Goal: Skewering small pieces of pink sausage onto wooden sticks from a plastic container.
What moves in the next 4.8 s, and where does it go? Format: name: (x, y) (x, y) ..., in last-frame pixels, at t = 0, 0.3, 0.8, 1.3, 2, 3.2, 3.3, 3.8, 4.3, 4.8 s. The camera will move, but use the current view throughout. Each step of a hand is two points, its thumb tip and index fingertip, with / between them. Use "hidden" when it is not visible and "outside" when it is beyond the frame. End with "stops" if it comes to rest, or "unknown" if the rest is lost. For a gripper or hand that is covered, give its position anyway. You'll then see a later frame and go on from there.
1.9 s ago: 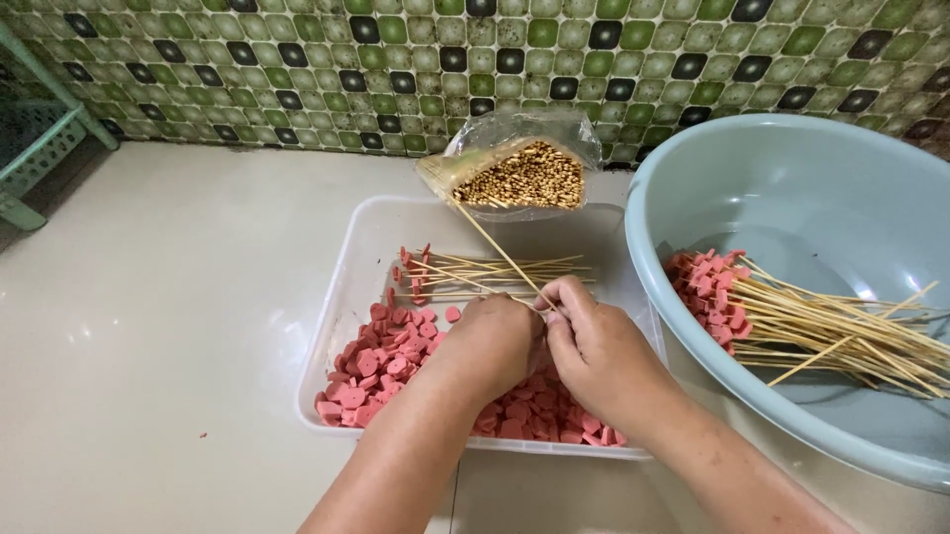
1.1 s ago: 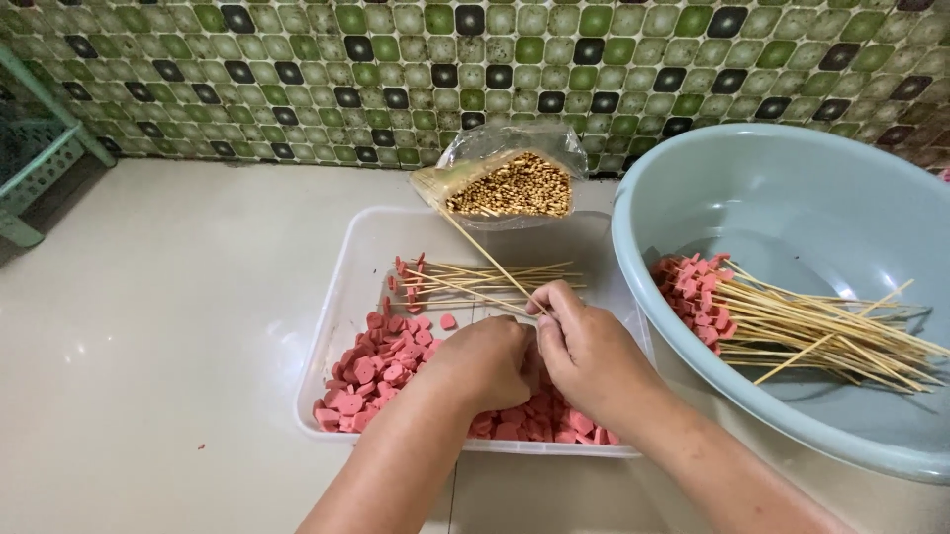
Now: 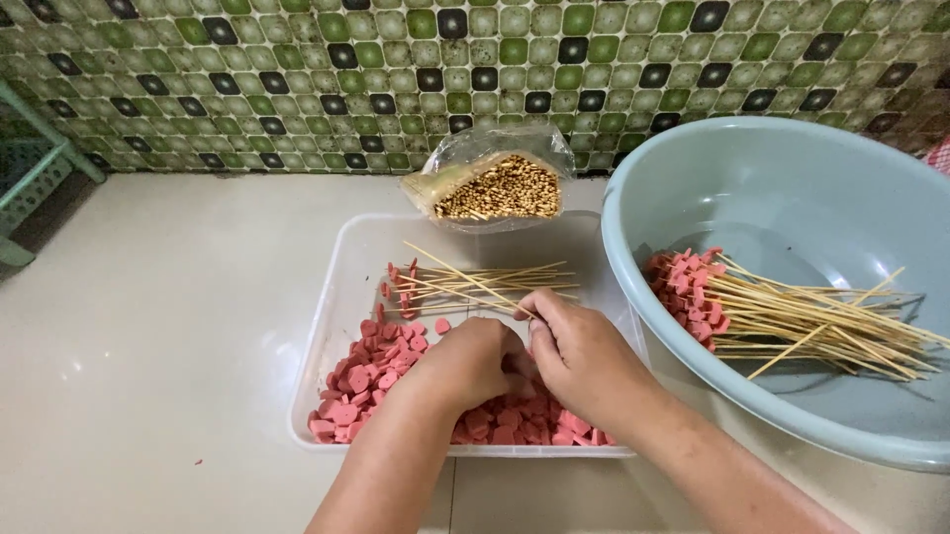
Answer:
left hand: (526, 393)/(521, 382) (539, 418)/(525, 389) (522, 394)/(519, 381) (519, 393)/(518, 387) (455, 279)/(438, 248) (404, 257)/(375, 243) (405, 254)/(375, 240) (403, 255)/(400, 224) (405, 270)/(414, 245) (406, 277)/(424, 259)
right hand: (537, 327)/(518, 329) (535, 327)/(518, 330) (536, 330)/(520, 334) (537, 329)/(517, 333) (534, 328)/(503, 317) (544, 333)/(513, 308) stops

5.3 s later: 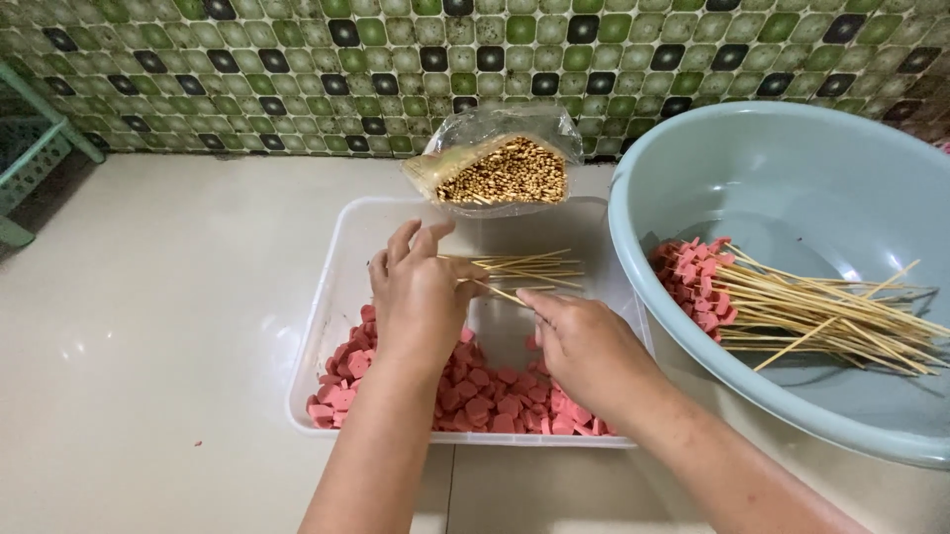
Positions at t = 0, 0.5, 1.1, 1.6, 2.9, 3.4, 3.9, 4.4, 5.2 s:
wooden skewer: hidden hidden hidden hidden (516, 242) (503, 232) (511, 261) (493, 288) (492, 264)
left hand: (475, 296)/(485, 284) (434, 291)/(438, 286) (425, 257)/(423, 252) (519, 219)/(508, 220) (578, 269)/(576, 285) (523, 255)/(492, 283) (497, 334)/(511, 326) (552, 379)/(525, 352) (551, 381)/(529, 359)
right hand: (550, 324)/(515, 309) (545, 322)/(523, 292) (543, 340)/(532, 315) (544, 348)/(538, 327) (548, 250)/(518, 249) (539, 290)/(521, 284) (556, 330)/(536, 318) (549, 332)/(526, 330) (550, 320)/(527, 318)

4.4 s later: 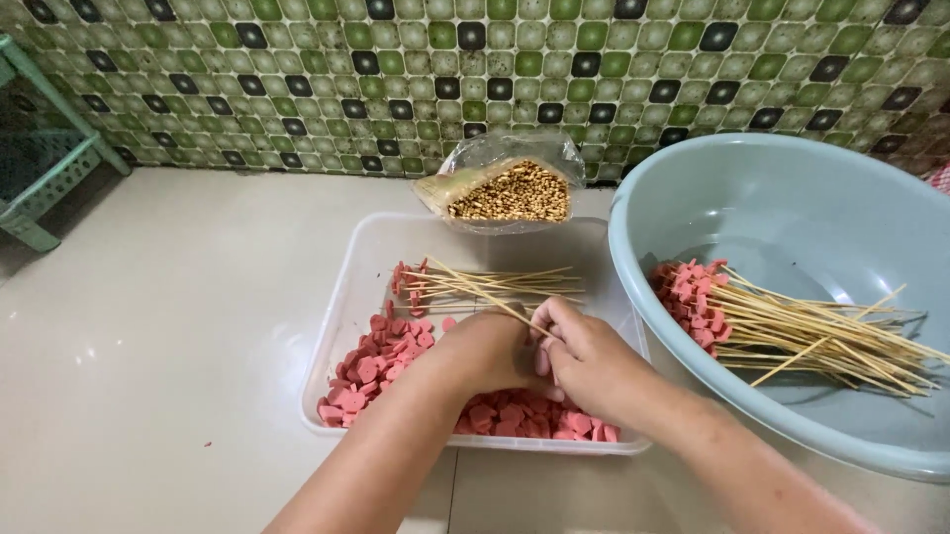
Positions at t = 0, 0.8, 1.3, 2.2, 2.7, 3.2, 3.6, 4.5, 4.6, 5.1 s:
wooden skewer: (500, 304) (498, 281) (501, 279) (504, 280) (503, 280) (507, 288) (508, 295) stops
left hand: (556, 394)/(529, 368) (554, 397)/(533, 375) (547, 391)/(528, 371) (544, 379)/(527, 369) (511, 335)/(521, 326) (458, 259)/(443, 238) (442, 256)/(425, 236) (449, 264)/(435, 230) (449, 267)/(437, 230) (452, 259)/(445, 239)
right hand: (554, 348)/(531, 346) (555, 337)/(532, 334) (553, 335)/(535, 331) (552, 334)/(532, 325) (558, 331)/(529, 319) (556, 334)/(522, 303) (557, 340)/(518, 307) stops

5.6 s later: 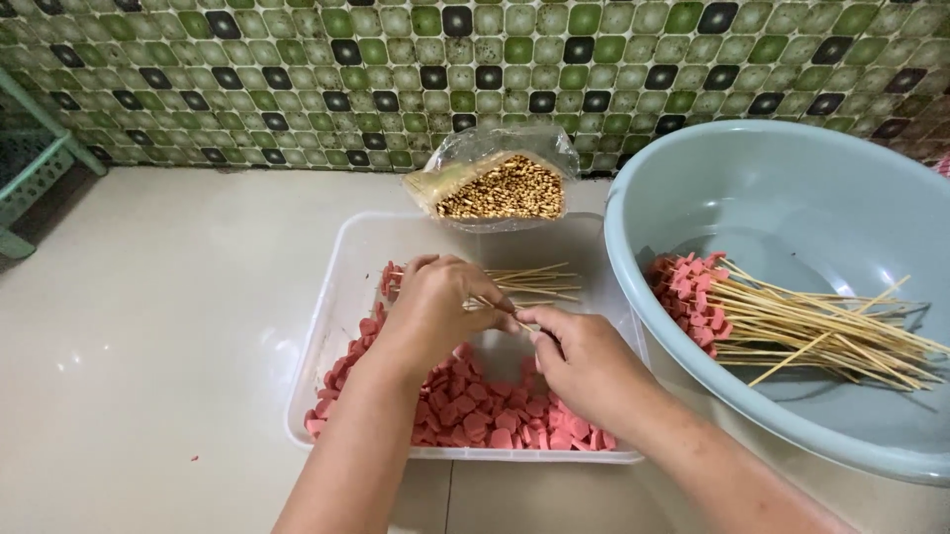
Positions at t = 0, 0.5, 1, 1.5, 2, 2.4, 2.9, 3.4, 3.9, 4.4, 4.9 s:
wooden skewer: hidden hidden hidden hidden hidden hidden (523, 259) (514, 262) (519, 278) (526, 281) (531, 281)
left hand: (514, 323)/(508, 318) (443, 325)/(453, 298) (441, 273)/(453, 275) (483, 206)/(501, 192) (483, 207)/(490, 205) (495, 199)/(491, 211) (548, 250)/(536, 258) (556, 311)/(564, 260) (591, 391)/(563, 358) (574, 420)/(548, 380) (583, 421)/(586, 439)
right hand: (541, 342)/(513, 326) (544, 332)/(524, 310) (540, 339)/(520, 323) (539, 339)/(540, 348) (540, 339)/(537, 346) (543, 336)/(525, 331) (556, 271)/(520, 295) (631, 248)/(539, 274) (556, 278)/(541, 334) (551, 324)/(530, 312) (562, 326)/(541, 293)

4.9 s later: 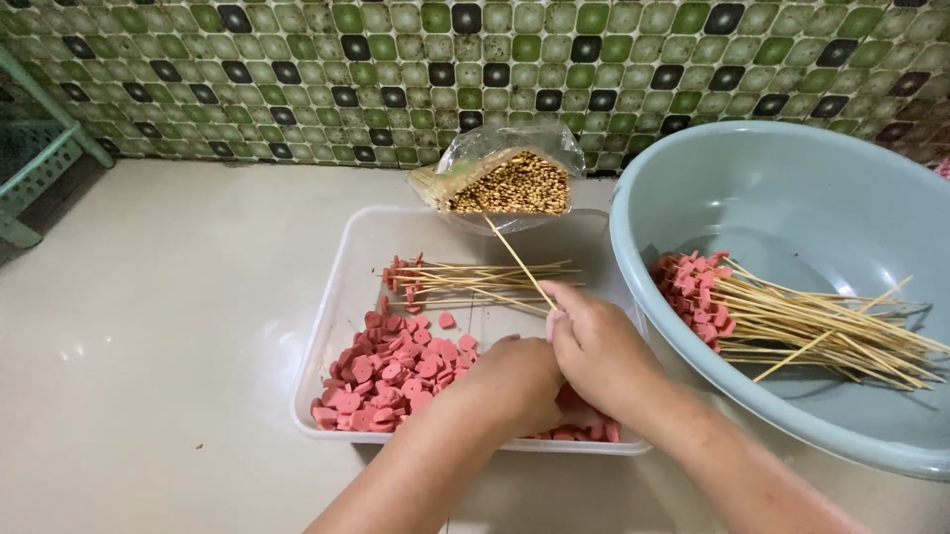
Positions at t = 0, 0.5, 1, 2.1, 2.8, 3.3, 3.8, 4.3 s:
wooden skewer: (531, 277) (509, 267) (505, 264) (479, 280) (484, 285) stops
left hand: (583, 415)/(585, 433) (545, 380)/(543, 385) (534, 381)/(546, 385) (455, 275)/(455, 259) (414, 254)/(414, 238) (409, 259)/(395, 232) (417, 264)/(408, 233) (421, 259)/(413, 226)
right hand: (562, 321)/(541, 289) (550, 307)/(551, 318) (545, 302)/(548, 323) (537, 309)/(514, 314) (548, 324)/(511, 302) (552, 329)/(510, 305) stops

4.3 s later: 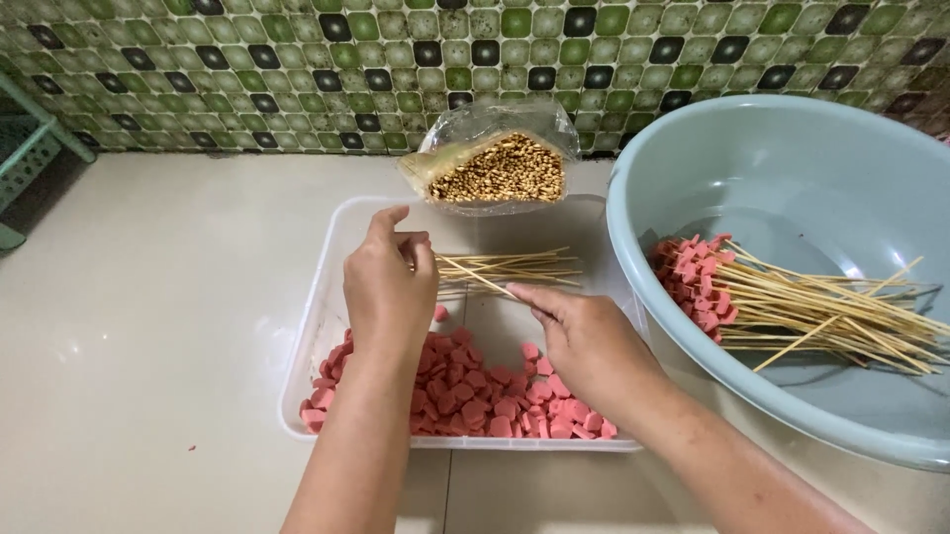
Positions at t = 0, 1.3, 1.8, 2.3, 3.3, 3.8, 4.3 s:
left hand: (414, 247)/(405, 213) (448, 283)/(464, 278) (470, 287)/(448, 237) (472, 218)/(473, 211) (521, 198)/(521, 202) (537, 193)/(541, 187) (543, 186)/(540, 194)
right hand: (551, 320)/(511, 296) (547, 311)/(528, 275) (535, 321)/(517, 291) (539, 325)/(527, 310) (539, 330)/(548, 338) stops

